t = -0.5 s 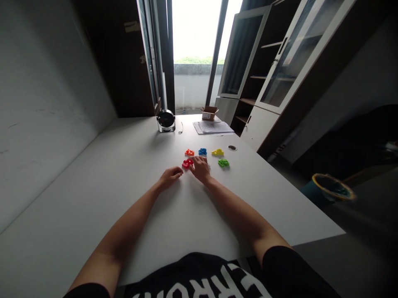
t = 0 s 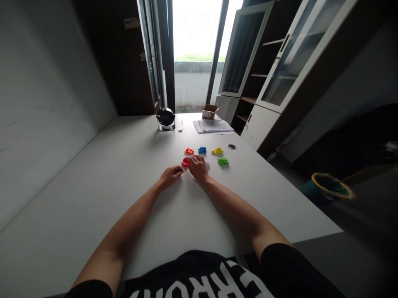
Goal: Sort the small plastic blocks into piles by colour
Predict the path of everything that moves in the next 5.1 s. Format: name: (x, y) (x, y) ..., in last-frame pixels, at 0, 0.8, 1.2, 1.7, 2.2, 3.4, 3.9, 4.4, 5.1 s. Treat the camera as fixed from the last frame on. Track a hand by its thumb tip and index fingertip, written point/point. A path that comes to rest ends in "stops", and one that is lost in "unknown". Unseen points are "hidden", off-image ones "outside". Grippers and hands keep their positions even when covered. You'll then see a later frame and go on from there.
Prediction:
left hand: (181, 172)/(183, 173) (179, 176)/(181, 177) (173, 188)/(173, 173) (174, 190)/(175, 173) unknown
right hand: (189, 163)/(185, 159) (192, 170)/(187, 167) (181, 185)/(177, 173) (181, 193)/(175, 176) (180, 192)/(176, 174) (181, 190)/(177, 174) (180, 189)/(176, 174) (185, 178)/(182, 175) (214, 150)/(216, 146)

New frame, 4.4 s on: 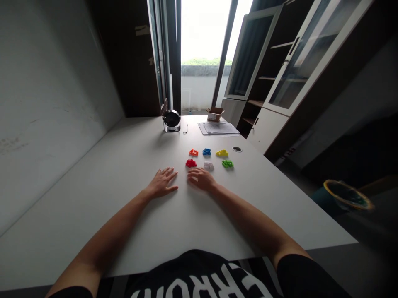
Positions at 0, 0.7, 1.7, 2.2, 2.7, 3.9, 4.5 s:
pile of red blocks: (191, 164) (189, 162) hidden hidden hidden (130, 167) (130, 167)
pile of orange blocks: (193, 153) (196, 150) (192, 151) (192, 149) (169, 151) (130, 157) (130, 157)
pile of blue blocks: (206, 152) (206, 152) (200, 149) (197, 149) (181, 151) (141, 153) (141, 154)
pile of yellow blocks: (222, 153) (222, 152) (205, 151) (202, 150) (185, 153) (151, 156) (151, 155)
pile of green blocks: (228, 165) hidden (206, 158) (203, 155) (186, 159) hidden hidden
pile of white blocks: (209, 166) (210, 165) (202, 161) (200, 159) (180, 159) (136, 161) (137, 164)
left hand: (178, 187)/(179, 173) (213, 169)/(211, 154) (208, 166)/(203, 152) (205, 162)/(200, 149) (184, 165)/(183, 154) (161, 166)/(163, 158) (157, 162)/(159, 157)
right hand: (189, 178)/(186, 175) (219, 152)/(221, 148) (208, 145)/(204, 146) (202, 142)/(199, 146) (188, 146)/(185, 147) (174, 152)/(170, 154) (185, 168)/(183, 170)

